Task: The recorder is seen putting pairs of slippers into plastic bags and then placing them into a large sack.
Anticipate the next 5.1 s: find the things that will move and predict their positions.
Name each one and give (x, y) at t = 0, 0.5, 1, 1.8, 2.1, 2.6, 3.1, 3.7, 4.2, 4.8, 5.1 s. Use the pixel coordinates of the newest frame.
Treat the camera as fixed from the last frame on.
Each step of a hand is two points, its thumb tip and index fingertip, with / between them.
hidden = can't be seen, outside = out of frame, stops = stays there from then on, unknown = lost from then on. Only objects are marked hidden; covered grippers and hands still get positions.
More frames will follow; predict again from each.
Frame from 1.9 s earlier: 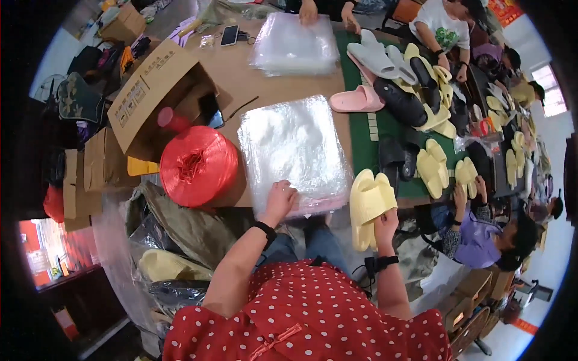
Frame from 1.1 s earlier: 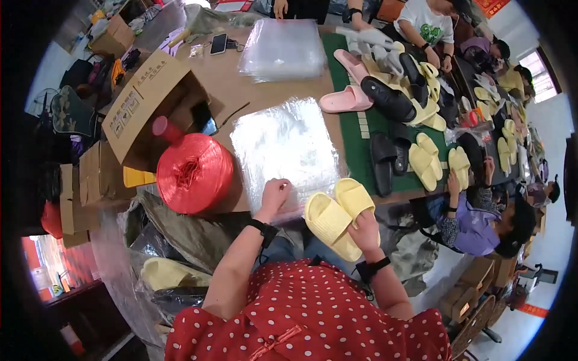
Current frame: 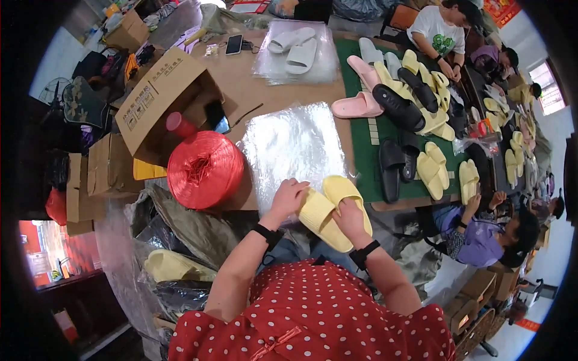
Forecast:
pair of yellow slippers: (334, 213) (320, 186) (309, 174) (296, 157) (299, 155) (299, 156) (166, 261) (187, 239) (190, 232) (175, 234) (175, 234)
clear plastic bag: (294, 161) (294, 155) (297, 163) (300, 163) (303, 162) (298, 166) (171, 269) (184, 246) (188, 235) hidden hidden
left hand: (304, 191)/(307, 185) (290, 186)/(297, 176) (318, 206)/(329, 199) (290, 180)/(276, 182) (299, 170)/(289, 174) (287, 171)/(271, 182) (175, 293)/(154, 292) (215, 270)/(185, 248) (214, 254)/(205, 245) (236, 256)/(214, 235) (297, 221)/(288, 199)
right hand: (334, 212)/(339, 208) (323, 189)/(328, 184) (314, 177)/(318, 180) (330, 161)/(343, 155) (328, 173)/(334, 160) (324, 169)/(317, 167) (207, 281)/(199, 268) (209, 235)/(213, 234) (207, 257)/(212, 249) (350, 183)/(356, 179) (396, 180)/(407, 169)

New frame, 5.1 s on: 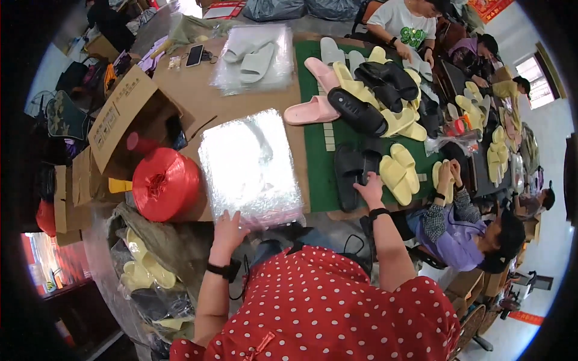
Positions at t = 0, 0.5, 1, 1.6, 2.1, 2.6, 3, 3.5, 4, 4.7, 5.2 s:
pair of black slippers: (358, 172) (343, 150) (338, 181) (337, 207) (296, 234) (311, 226) (293, 231) (286, 218) (270, 183) (242, 164) (249, 164)
left hand: (247, 232)/(237, 211) (261, 222)/(253, 200) (255, 218)/(256, 202) (259, 221)/(258, 202) (251, 197)/(252, 193) (259, 201)/(253, 193) (255, 193)/(255, 191) (256, 200)/(260, 194) (273, 219)/(282, 213) (233, 192)/(217, 192) (241, 193)/(230, 190)
right hand: (356, 186)/(369, 174) (343, 150)/(358, 150) (336, 187)/(345, 180) (341, 209)/(349, 217) (310, 245)/(316, 239) (315, 232)/(324, 233) (303, 243)/(311, 240) (287, 222)/(295, 219) (270, 192)/(273, 189) (289, 186)/(293, 191) (272, 182)/(282, 176)

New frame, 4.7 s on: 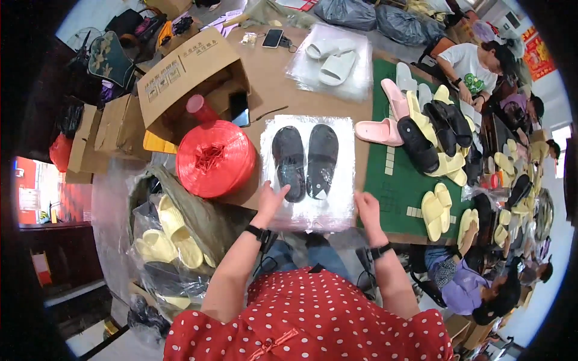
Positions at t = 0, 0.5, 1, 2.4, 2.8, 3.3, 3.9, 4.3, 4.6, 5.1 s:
pair of black slippers: (305, 162) (311, 164) (285, 160) (186, 257) (197, 233) (201, 235) (199, 249) stops
pair of yellow slippers: hidden hidden hidden (398, 198) (398, 198) (398, 198) (407, 193) (409, 182) (406, 179) (388, 219)
clear plastic bag: (307, 171) (311, 172) (290, 169) (186, 257) (198, 233) (201, 235) (199, 249) stops
left hand: (290, 187)/(270, 182) (296, 190)/(283, 184) (284, 204)/(282, 190) (206, 286)/(175, 271) (217, 244)/(192, 220) (216, 236)/(190, 220) (275, 254)/(261, 224) (307, 226)/(305, 201) (306, 223)/(308, 198) (317, 220)/(317, 201)
right hand: (351, 198)/(351, 203) (329, 188)/(337, 185) (305, 196)/(299, 183) (209, 246)/(215, 243) (214, 253)/(224, 250) (215, 259)/(224, 253) (386, 202)/(395, 197) (399, 181)/(408, 180) (404, 176)/(409, 182) (386, 221)/(390, 227)

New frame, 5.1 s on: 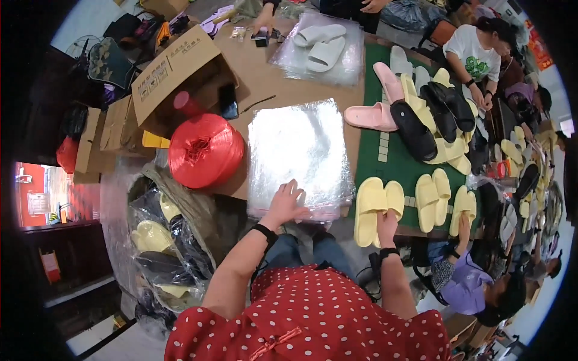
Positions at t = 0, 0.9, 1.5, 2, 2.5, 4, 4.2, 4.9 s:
pair of yellow slippers: (378, 208) (334, 230) (345, 236) (322, 228) (330, 221) (303, 153) (296, 158) (296, 158)
left hand: (305, 210)/(304, 190) (298, 188)/(294, 186) (296, 203)/(294, 189) (293, 187)/(293, 184) (294, 188)/(298, 181) (288, 210)/(293, 204) (272, 179)/(257, 170) (277, 184)/(267, 175)
right hand: (379, 211)/(384, 216) (339, 239)/(345, 236) (347, 238)/(355, 240) (325, 232)/(331, 230) (328, 222)/(335, 222) (297, 172)/(306, 164) (297, 238)/(296, 239) (318, 190)/(328, 181)

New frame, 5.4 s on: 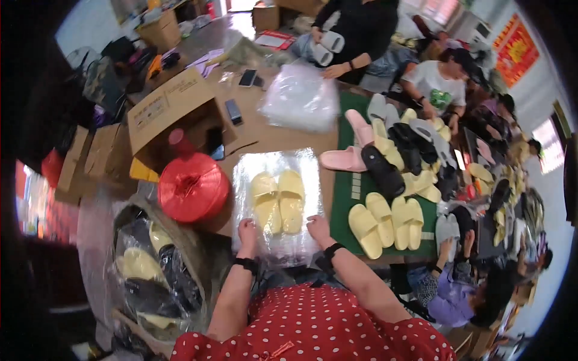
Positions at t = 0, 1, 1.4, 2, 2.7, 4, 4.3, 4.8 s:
pair of yellow slippers: (278, 202) (157, 254) (137, 275) (147, 245) (146, 254) stops
pair of yellow slippers: (371, 225) (371, 225) (371, 225) (371, 225) (371, 224) (351, 232) (346, 241) (304, 249)
clear plastic bag: (278, 209) (166, 262) (144, 281) (148, 251) (147, 257) stops
left hand: (250, 221)/(253, 220) (159, 290)/(150, 278) (145, 290)/(113, 289) (164, 266)/(134, 244) (202, 278)/(176, 247) (269, 248)/(267, 227) (274, 229)/(273, 218) (272, 220)/(273, 215)
right hand: (305, 224)/(309, 217) (208, 273)/(201, 261) (178, 248)/(187, 231) (178, 250)/(187, 248) (363, 237)/(372, 232) (351, 235)/(356, 238) (348, 246)/(354, 247) (307, 254)/(311, 253)

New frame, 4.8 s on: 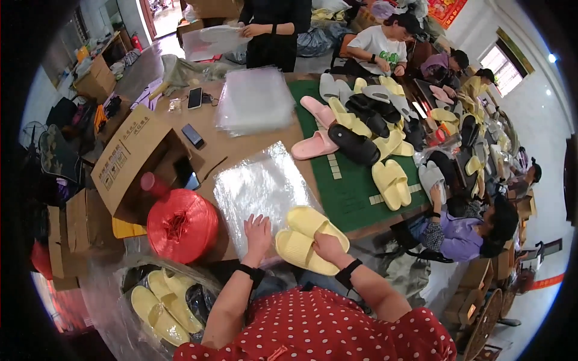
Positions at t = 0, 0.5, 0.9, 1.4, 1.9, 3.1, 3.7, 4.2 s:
pair of yellow slippers: (311, 239) (310, 243) (334, 222) (321, 242) (280, 208) (260, 202) stops
left hand: (268, 224)/(267, 219) (282, 229)/(282, 215) (271, 224)/(269, 212) (285, 234)/(287, 220) (291, 254)/(299, 238) (271, 276)/(257, 264) outside outside
right hand: (314, 243)/(317, 240) (311, 241)/(316, 238) (339, 223)/(345, 223) (323, 239)/(329, 236) (283, 213)/(287, 210) (297, 226)/(296, 214) (246, 264)/(240, 259) (213, 259)/(210, 249)

